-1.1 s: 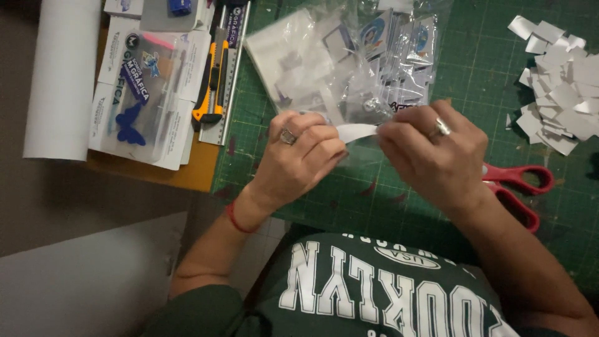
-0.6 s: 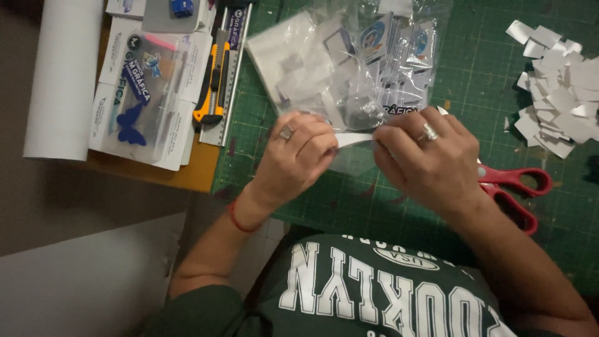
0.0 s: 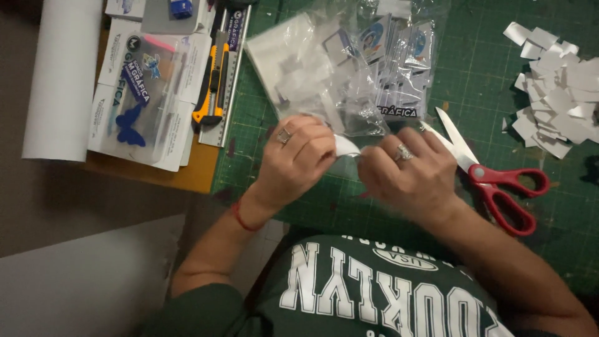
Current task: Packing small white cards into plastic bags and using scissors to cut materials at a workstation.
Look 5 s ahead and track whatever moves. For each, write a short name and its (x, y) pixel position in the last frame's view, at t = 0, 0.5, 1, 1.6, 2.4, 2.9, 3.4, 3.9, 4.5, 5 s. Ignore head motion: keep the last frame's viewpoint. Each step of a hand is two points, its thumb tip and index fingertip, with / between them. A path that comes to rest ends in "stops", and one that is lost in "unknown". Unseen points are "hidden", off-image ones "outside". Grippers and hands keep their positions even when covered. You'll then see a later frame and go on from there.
small white card: (345, 146) (343, 150) (345, 155) (345, 166) (358, 152) (353, 142) (361, 142) (359, 147) (349, 143) (348, 141)
small clear plastic bag: (346, 167) (342, 164) (356, 172) (336, 179) (350, 166) (346, 157) (356, 152) (362, 151) (355, 173) (359, 179)
left hand: (344, 146)/(334, 144) (341, 144)/(338, 140) (344, 149)/(341, 149) (335, 153)/(327, 158) (331, 157)/(336, 150) (332, 152)/(329, 149) (340, 151)/(340, 148) (342, 158)/(342, 155) (346, 160)/(345, 158) (348, 165)/(343, 148)
right hand: (370, 147)/(376, 162) (354, 166)/(360, 169) (363, 159)/(342, 139) (365, 165)/(354, 157) (373, 150)/(361, 145) (355, 168)/(369, 131) (341, 175)/(361, 163) (348, 175)/(353, 144) (366, 158)/(360, 128) (368, 151)/(360, 138)

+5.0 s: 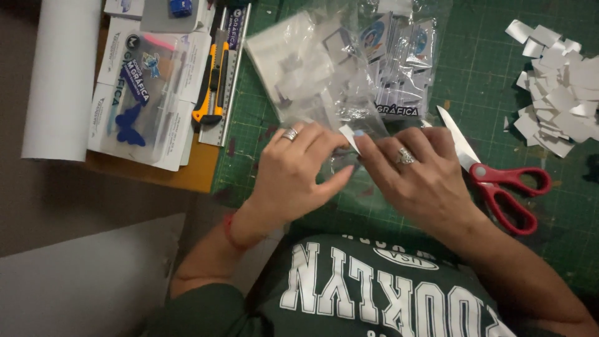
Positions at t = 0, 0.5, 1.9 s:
small clear plastic bag: (360, 176) (358, 185) (354, 189)
left hand: (350, 162)/(345, 144) (341, 149)/(341, 154) (340, 148)/(344, 151)

